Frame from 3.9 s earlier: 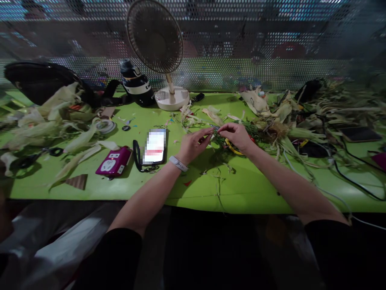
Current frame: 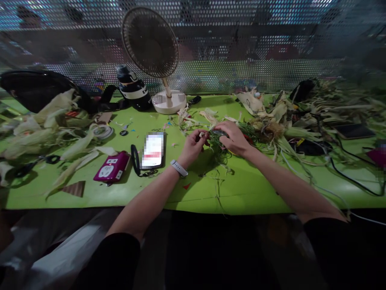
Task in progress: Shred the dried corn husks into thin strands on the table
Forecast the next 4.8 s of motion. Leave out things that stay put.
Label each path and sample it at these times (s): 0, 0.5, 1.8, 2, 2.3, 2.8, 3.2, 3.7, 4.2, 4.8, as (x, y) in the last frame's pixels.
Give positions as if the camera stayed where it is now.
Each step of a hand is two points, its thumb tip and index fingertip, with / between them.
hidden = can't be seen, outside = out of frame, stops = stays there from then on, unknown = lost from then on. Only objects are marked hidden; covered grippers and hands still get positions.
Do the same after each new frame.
scissors with yellow and red handles: (229, 145) (229, 145) (229, 145) (230, 140) (229, 140) (246, 119) (279, 110) (229, 132) (226, 141) (227, 142)
thin pale corn husk strip: (209, 131) (211, 132) (198, 132) (200, 132) (213, 141) (214, 142) (205, 137) (192, 126) stops
left hand: (209, 133)/(207, 134) (211, 134)/(211, 135) (202, 131)/(198, 128) (204, 131)/(200, 129) (220, 145)/(216, 139) (220, 147)/(217, 142) (211, 135)/(206, 132) (198, 125)/(193, 126) stops
right hand: (218, 135)/(211, 133) (213, 136)/(214, 140) (240, 141)/(239, 135) (241, 146)/(243, 142) (242, 148)/(238, 136) (269, 118)/(256, 114) (295, 117)/(279, 112) (227, 146)/(234, 148) (222, 153)/(231, 156) (223, 152)/(231, 151)

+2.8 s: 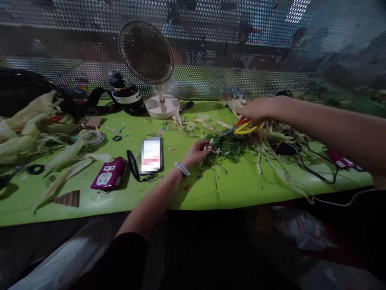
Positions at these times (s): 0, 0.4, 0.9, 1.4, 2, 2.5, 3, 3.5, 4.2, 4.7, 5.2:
scissors with yellow and red handles: (238, 128) (263, 122) (226, 140) (222, 148) (221, 148) (221, 147) (222, 145) (226, 148) (225, 143) (224, 150) (227, 155)
thin pale corn husk strip: (209, 146) (201, 142) (189, 133) (190, 133) (191, 133) (192, 134) (194, 135) (192, 133) (194, 134) (203, 139) (205, 138)
left hand: (214, 150)/(211, 146) (207, 141)/(202, 137) (195, 132)/(190, 132) (195, 133)/(191, 133) (197, 133)/(193, 133) (198, 134)/(194, 134) (199, 135)/(195, 134) (197, 134)/(193, 132) (200, 136)/(197, 133) (206, 140)/(203, 137) (207, 141)/(202, 137)
right hand: (254, 126)/(244, 122) (274, 125)/(262, 121) (222, 150)/(227, 151) (217, 156)/(224, 158) (218, 155)/(224, 153) (218, 152)/(225, 146) (218, 150)/(227, 148) (222, 153)/(225, 161) (219, 147)/(226, 155) (221, 140)/(221, 143) (211, 139)/(212, 144)

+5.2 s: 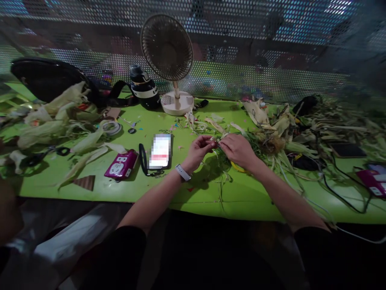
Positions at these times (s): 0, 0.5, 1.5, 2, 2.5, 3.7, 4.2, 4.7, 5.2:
scissors with yellow and red handles: (236, 164) (236, 164) (236, 164) (236, 164) (236, 164) (236, 164) (236, 164) (236, 164) (231, 156)
thin pale corn husk strip: (216, 141) (220, 141) (222, 147) (220, 152) (221, 150) (218, 141) (217, 139) (218, 141) (200, 134)
left hand: (218, 144)/(213, 140) (222, 146)/(220, 148) (225, 154)/(223, 156) (219, 143)/(222, 148) (224, 156)/(221, 152) (218, 141)/(215, 143) (214, 137)/(211, 139) (214, 138)/(215, 141) (203, 131)/(203, 131)
right hand: (222, 143)/(222, 147) (223, 133)/(228, 141) (220, 138)/(227, 144) (221, 137)/(228, 144) (224, 138)/(230, 143) (220, 141)/(225, 143) (220, 142)/(222, 144) (222, 140)/(224, 142) (236, 163)/(236, 156)

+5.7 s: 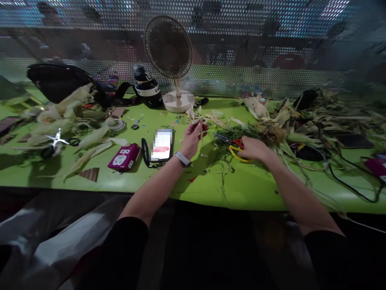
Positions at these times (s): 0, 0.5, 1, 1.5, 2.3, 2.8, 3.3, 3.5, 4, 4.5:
scissors with yellow and red handles: (234, 147) (237, 136) (234, 139) (233, 140) (234, 137) (228, 147) (230, 148) (229, 148) (224, 150) (224, 150)
left hand: (203, 122)/(202, 123) (199, 119)/(199, 118) (204, 122)/(204, 120) (207, 124)/(206, 123) (206, 123)/(204, 123) (208, 125)/(206, 121) (207, 126)/(206, 124) (208, 126)/(207, 125) stops
right hand: (240, 153)/(242, 146) (233, 141)/(235, 145) (232, 141)/(231, 152) (230, 138)/(229, 152) (231, 136)/(230, 150) (229, 149)/(224, 164) (234, 145)/(228, 163) (231, 146)/(226, 162) (220, 154)/(222, 162) (218, 155)/(223, 162)

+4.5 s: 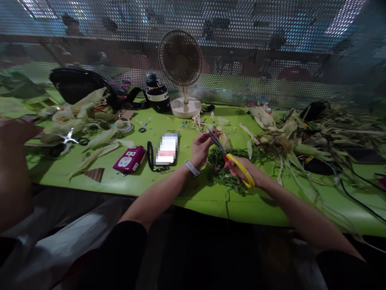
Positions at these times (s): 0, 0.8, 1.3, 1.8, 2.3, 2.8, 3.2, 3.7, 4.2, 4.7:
scissors with yellow and red handles: (230, 158) (235, 150) (242, 145) (246, 148) (244, 147) (244, 147) (244, 146) (243, 148) stops
thin pale corn husk strip: (212, 130) (212, 129) (213, 129) (210, 129) (215, 130) (216, 131) (217, 131) (222, 132) (225, 134) (237, 119)
left hand: (218, 134)/(215, 133) (213, 131)/(210, 130) (214, 134)/(213, 130) (209, 130)/(208, 127) (214, 133)/(215, 129) (214, 135)/(216, 131) (216, 134)/(217, 132) (219, 136)/(219, 131) (223, 138)/(222, 136) (222, 144)/(221, 143)
right hand: (224, 162)/(228, 170) (233, 151)/(229, 163) (235, 151)/(243, 156) (242, 155)/(248, 158) (240, 151)/(244, 158) (239, 152)/(245, 159) (237, 153)/(243, 158) (244, 150)/(249, 151) (225, 130)/(226, 135) (238, 107)/(242, 113)

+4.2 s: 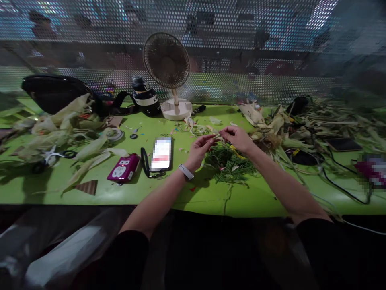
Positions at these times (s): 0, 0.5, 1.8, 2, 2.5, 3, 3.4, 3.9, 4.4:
thin pale corn husk strip: (217, 135) (227, 120) (217, 138) (216, 141) (215, 144) (214, 139) (222, 117) (223, 123) (214, 132)
left hand: (216, 140)/(215, 137) (215, 145)/(214, 144) (211, 137)/(217, 142) (215, 140)/(214, 142) (215, 141)/(212, 145) (214, 140)/(212, 139) (217, 148)/(217, 147) stops
right hand: (217, 132)/(219, 137) (227, 108)/(232, 114) (214, 130)/(220, 132) (213, 134)/(218, 136) (212, 135)/(217, 140) (215, 134)/(217, 137) (225, 114)/(226, 117) (225, 120)/(226, 122) (220, 127)/(222, 130)

